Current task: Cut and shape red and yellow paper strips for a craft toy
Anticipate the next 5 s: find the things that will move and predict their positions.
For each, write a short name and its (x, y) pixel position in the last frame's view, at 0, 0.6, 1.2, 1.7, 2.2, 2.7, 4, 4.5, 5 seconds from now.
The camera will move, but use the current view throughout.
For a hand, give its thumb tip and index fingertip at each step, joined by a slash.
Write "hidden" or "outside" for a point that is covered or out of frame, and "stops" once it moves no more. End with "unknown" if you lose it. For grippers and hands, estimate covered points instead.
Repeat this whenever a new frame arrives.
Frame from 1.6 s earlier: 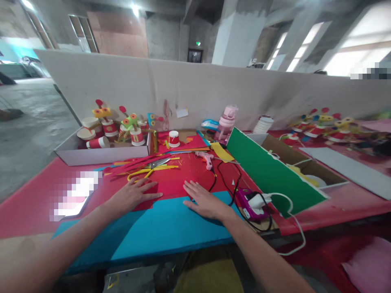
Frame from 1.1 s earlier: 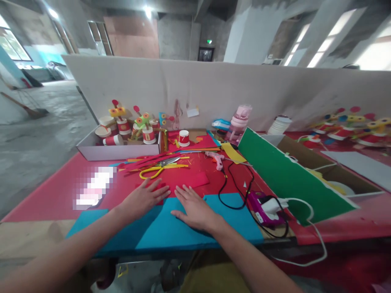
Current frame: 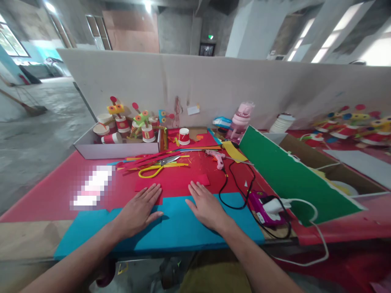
red paper sheet: (176, 183) (173, 182) (172, 183) (165, 182) (166, 181) (169, 182) (190, 179) stops
left hand: (161, 214)/(163, 189) (150, 206)/(152, 186) (156, 206)/(159, 189) (150, 202)/(153, 186) (138, 162)/(142, 160) (154, 164)/(154, 164) (142, 153)/(138, 157) (141, 154)/(146, 151) (113, 147)/(116, 142)
right hand: (186, 200)/(188, 185) (184, 198)/(189, 180) (176, 207)/(180, 185) (161, 198)/(168, 174) (163, 191)/(168, 167) (162, 196)/(171, 174) (168, 187)/(165, 185) stops

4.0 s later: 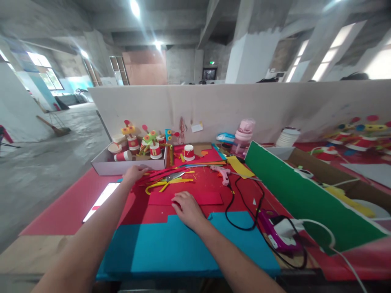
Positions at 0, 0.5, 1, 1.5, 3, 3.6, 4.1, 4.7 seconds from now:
red paper sheet: (194, 196) (195, 197) (194, 198) (175, 199) (191, 196) stops
red utility knife: hidden hidden (135, 159) (161, 191) hidden (137, 197) (142, 201) (141, 202)
left hand: (149, 170)/(146, 174) (149, 171)/(153, 168) (124, 165)/(127, 161) (152, 198)/(154, 192) unknown
right hand: (173, 204)/(170, 202) (174, 205)/(171, 201) (173, 203)/(170, 199) (174, 181)/(175, 182) (165, 209)/(168, 205) (172, 199)/(172, 198) (172, 197)/(167, 194) (169, 201)/(164, 196)

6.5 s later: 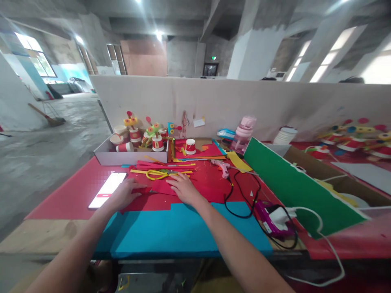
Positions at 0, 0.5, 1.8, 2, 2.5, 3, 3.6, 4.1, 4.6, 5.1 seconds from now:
red paper sheet: (193, 186) (192, 186) (178, 186) (177, 187) (177, 186) (171, 185) (179, 188) stops
red utility knife: (145, 190) (145, 192) (156, 194) (157, 195) (159, 195) (157, 194) (155, 193) (157, 195) (161, 197) (165, 197)
left hand: (141, 191)/(146, 186) (141, 192)/(148, 187) (151, 195)/(156, 190) (152, 195)/(157, 190) (154, 195)/(160, 190) (152, 195)/(158, 190) (151, 195)/(155, 189) (152, 196)/(158, 191) (156, 197)/(161, 192) (158, 198)/(164, 192)
right hand: (172, 187)/(166, 182) (180, 192)/(173, 188) (180, 192)/(173, 188) (181, 191)/(173, 188) (186, 192)/(173, 188) (178, 191)/(166, 187) (189, 195)/(180, 192) stops

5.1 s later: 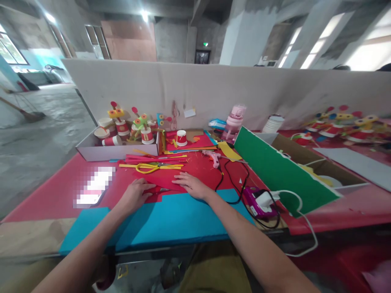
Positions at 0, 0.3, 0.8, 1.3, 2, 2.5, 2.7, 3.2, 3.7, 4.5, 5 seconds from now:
red utility knife: (156, 190) (159, 191) (161, 192) (155, 189) (157, 190) (155, 187) (156, 187) (158, 189) (164, 189) (168, 190) (166, 195)
left hand: (149, 192)/(154, 185) (151, 192)/(158, 186) (155, 192)/(161, 187) (148, 191)/(154, 184) (151, 191)/(157, 185) (150, 188)/(155, 182) (150, 189)/(156, 182) (153, 190)/(159, 184) (157, 191)/(163, 185) (162, 193)/(168, 185) (160, 195)/(167, 189)
right hand: (181, 184)/(171, 183) (182, 184)/(172, 183) (182, 184)/(171, 183) (180, 179)/(174, 177) (186, 187)/(180, 182) (182, 182)/(177, 178) stops

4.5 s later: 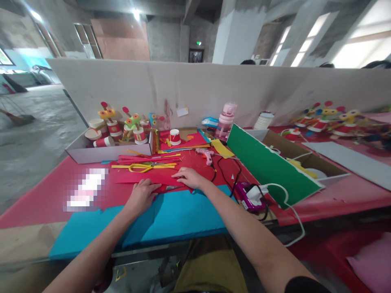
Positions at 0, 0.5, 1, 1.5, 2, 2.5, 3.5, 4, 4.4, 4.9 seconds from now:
red paper sheet: (159, 177) (157, 177) (157, 174) (160, 176) (159, 175) (160, 176) (155, 157) (161, 188) (159, 186) (159, 182)
red utility knife: (162, 189) (159, 194) (147, 157) hidden hidden hidden hidden hidden hidden hidden
left hand: (156, 191)/(161, 184) (153, 194)/(160, 187) (143, 161)/(145, 155) (150, 177)/(153, 172) (149, 183)/(151, 176) (149, 184)/(153, 173) (141, 150)/(144, 150) (154, 190)/(154, 190) (145, 189)/(147, 193) (143, 186)/(135, 191)
right hand: (177, 180)/(171, 177) (177, 179)/(172, 177) (171, 163)/(169, 164) (172, 163)/(170, 164) (170, 163)/(168, 165) (171, 163)/(169, 165) (183, 152)/(179, 151) (167, 189)/(165, 181) (171, 183)/(171, 184) (174, 178)/(177, 178)

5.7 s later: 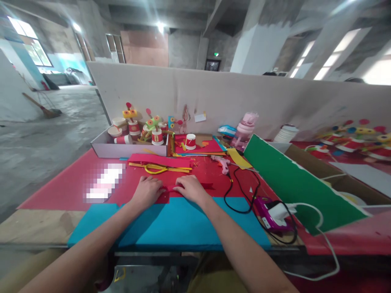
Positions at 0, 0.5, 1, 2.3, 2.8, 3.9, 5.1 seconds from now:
red paper sheet: (170, 186) (171, 186) (172, 186) (177, 187) (178, 187) (189, 182) (175, 185)
right hand: (174, 188)/(178, 188) (178, 186)/(181, 186) (178, 186)/(181, 185) (183, 187)/(187, 190) (183, 185)/(187, 186) (180, 194)/(173, 188) (176, 187)/(177, 182)

